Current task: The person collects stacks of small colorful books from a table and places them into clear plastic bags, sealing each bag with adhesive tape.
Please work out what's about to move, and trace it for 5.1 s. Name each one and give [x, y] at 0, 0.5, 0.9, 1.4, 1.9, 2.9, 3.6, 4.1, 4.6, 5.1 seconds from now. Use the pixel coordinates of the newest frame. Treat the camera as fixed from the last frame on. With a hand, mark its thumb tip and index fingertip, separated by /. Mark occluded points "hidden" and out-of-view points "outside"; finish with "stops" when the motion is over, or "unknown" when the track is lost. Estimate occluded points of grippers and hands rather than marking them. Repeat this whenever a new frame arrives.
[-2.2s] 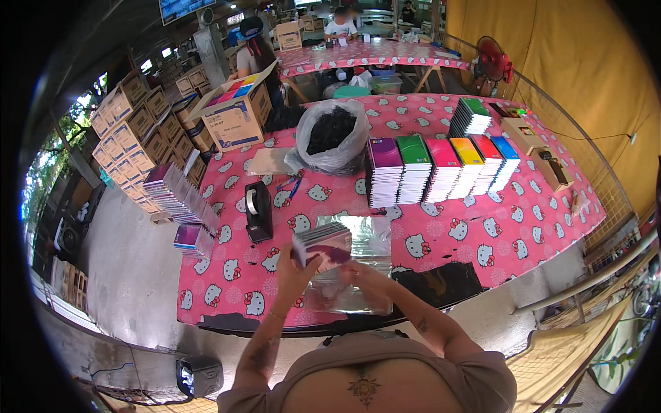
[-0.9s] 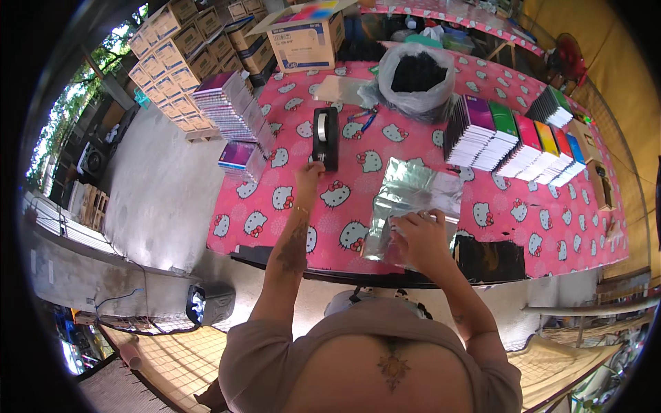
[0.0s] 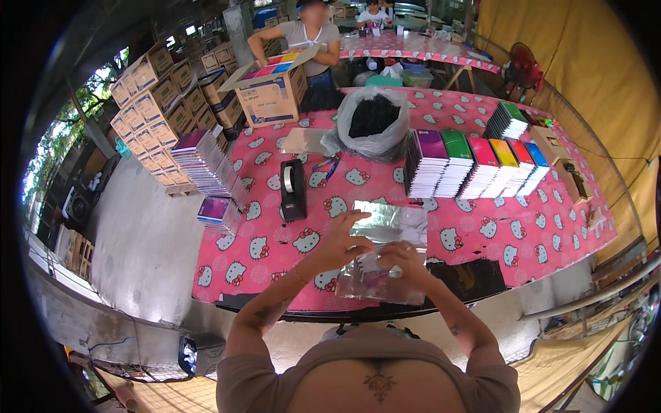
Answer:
plastic-wrapped notebook bundle with purple cover: [372, 265] [376, 257] [379, 265] [378, 268] [372, 256] [373, 254] [258, 232] [208, 205] stops
left hand: [365, 251]/[370, 247] [373, 241]/[363, 214] [370, 258]/[371, 244] [369, 260]/[369, 246] [309, 215]/[301, 209] [368, 249]/[364, 240] [256, 240]/[245, 237] [239, 212]/[233, 211] [286, 222]/[283, 213] [416, 238]/[412, 211]
right hand: [383, 279]/[383, 257] [383, 256]/[379, 242] [380, 266]/[369, 233] [379, 266]/[377, 257] [379, 254]/[379, 238] [378, 253]/[382, 237] [402, 257]/[416, 234] [407, 266]/[423, 241] [388, 261]/[399, 236] [513, 194]/[523, 177]

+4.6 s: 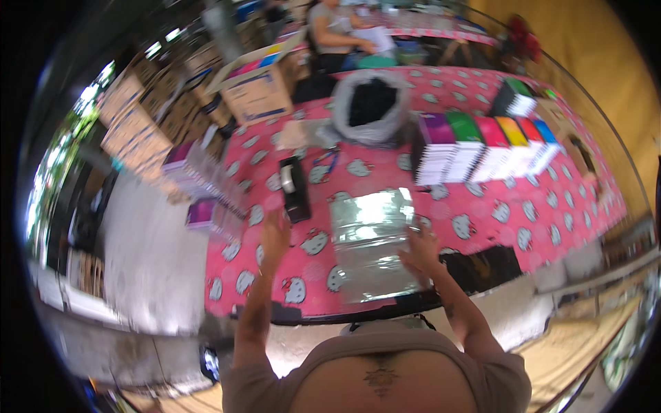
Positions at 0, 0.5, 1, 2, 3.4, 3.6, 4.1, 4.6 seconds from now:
bundle of assorted colorful notebooks: hidden hidden [554, 170] [519, 228] stops
left hand: [291, 224]/[286, 215] [429, 231]/[422, 203] [535, 150]/[539, 141] [510, 234]/[518, 223] [526, 156]/[530, 145] [533, 141]/[538, 134] [531, 181]/[527, 174] [428, 136]/[406, 134]
right hand: [400, 253]/[410, 226] [524, 175]/[533, 157] [566, 183]/[568, 176] [525, 219]/[523, 210] [524, 216]/[522, 204] [511, 238]/[509, 229] [534, 189]/[539, 171] [552, 154]/[552, 145]

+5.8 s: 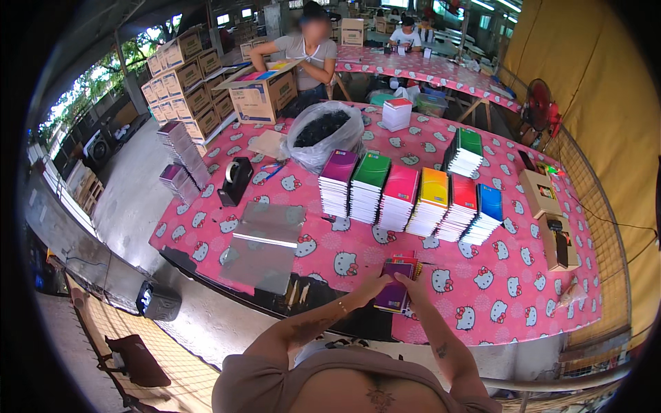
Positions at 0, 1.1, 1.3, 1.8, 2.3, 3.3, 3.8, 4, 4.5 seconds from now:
bundle of assorted colorful notebooks: [395, 285] [345, 290] [344, 288] [342, 288] [258, 244] [261, 237] stops
clear plastic wrapping sheet: [264, 245] [264, 245] [264, 245] [264, 245] [264, 245] [264, 244] [261, 243] [261, 243] [254, 230]
left hand: [389, 283]/[389, 272] [340, 309]/[345, 275] [341, 304]/[343, 259] [340, 306]/[344, 270] [253, 230]/[252, 237] [251, 252]/[249, 252] [245, 274]/[247, 268] [244, 276]/[245, 270] [237, 232]/[239, 230]
right hand: [399, 274]/[406, 268] [334, 303]/[357, 282] [336, 304]/[355, 281] [335, 303]/[349, 278] [289, 266]/[295, 236] [289, 272]/[292, 269] [279, 278]/[280, 274] [277, 278]/[279, 276] [276, 246]/[279, 238]

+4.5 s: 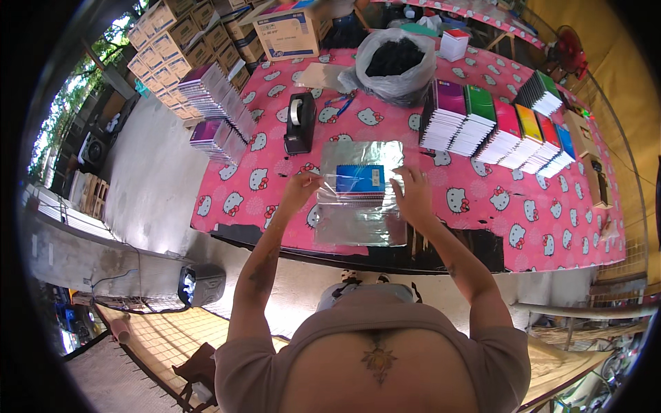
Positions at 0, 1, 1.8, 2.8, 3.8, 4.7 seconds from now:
left hand: [320, 183]/[320, 180] [357, 156]/[356, 151] [355, 172]/[357, 167] [356, 154]/[354, 152] [290, 148]/[288, 150] [356, 191]/[355, 176]
right hand: [388, 192]/[389, 181] [352, 214]/[350, 194] [350, 211]/[348, 193] [370, 204]/[370, 185] [370, 204]/[370, 187] [370, 144]/[366, 152]

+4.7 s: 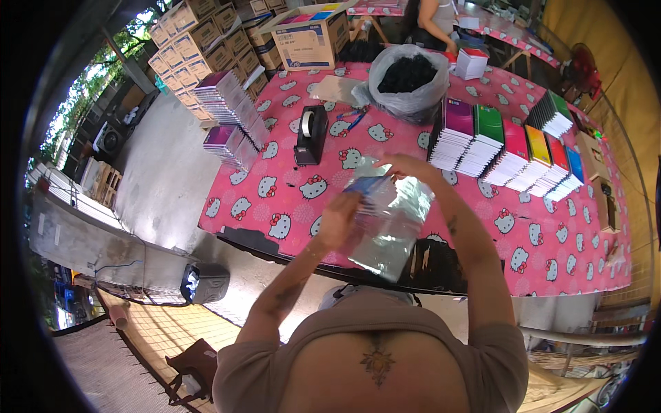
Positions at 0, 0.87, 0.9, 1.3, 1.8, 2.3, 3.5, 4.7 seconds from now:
bundle of assorted colorful notebooks: [370, 194] [365, 210] [364, 209] [363, 207] [369, 206] stops
clear plastic wrapping sheet: [372, 193] [365, 208] [364, 207] [363, 205] [370, 202] stops
left hand: [359, 206]/[360, 191] [303, 153]/[305, 155] [303, 155]/[305, 156] [335, 190]/[341, 182] [361, 187]/[364, 181] [363, 190]/[360, 173] [322, 149]/[315, 146] [370, 186]/[368, 185]
right hand: [377, 160]/[373, 168] [353, 202]/[353, 185] [351, 203]/[352, 186] [349, 205]/[350, 189] [381, 221]/[378, 195] [378, 186]/[378, 165] [377, 191]/[385, 176] [378, 191]/[387, 176]

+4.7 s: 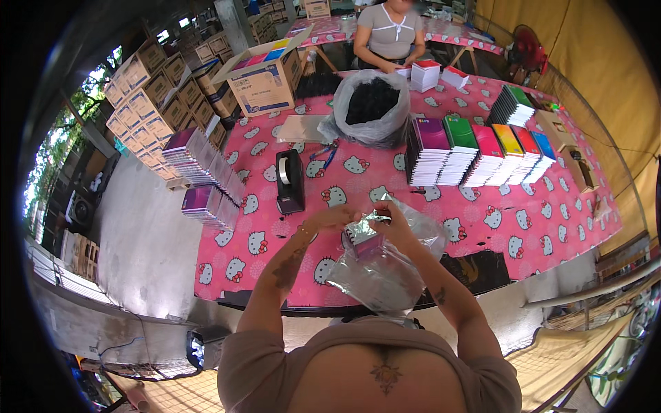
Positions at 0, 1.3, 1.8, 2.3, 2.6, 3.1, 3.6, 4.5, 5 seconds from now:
left hand: [362, 221]/[359, 220] [359, 210]/[360, 203] [284, 193]/[285, 195] [313, 214]/[312, 209] [339, 220]/[344, 212] [364, 220]/[371, 216] [354, 214]/[355, 205] [357, 216]/[351, 202] [282, 193]/[280, 194]
right hand: [370, 223]/[375, 207] [367, 241]/[368, 211] [354, 234]/[352, 222] [349, 234]/[349, 220] [355, 238]/[353, 218] [373, 249]/[364, 229] [367, 216]/[363, 201] [369, 219]/[373, 199] [368, 222]/[374, 210]

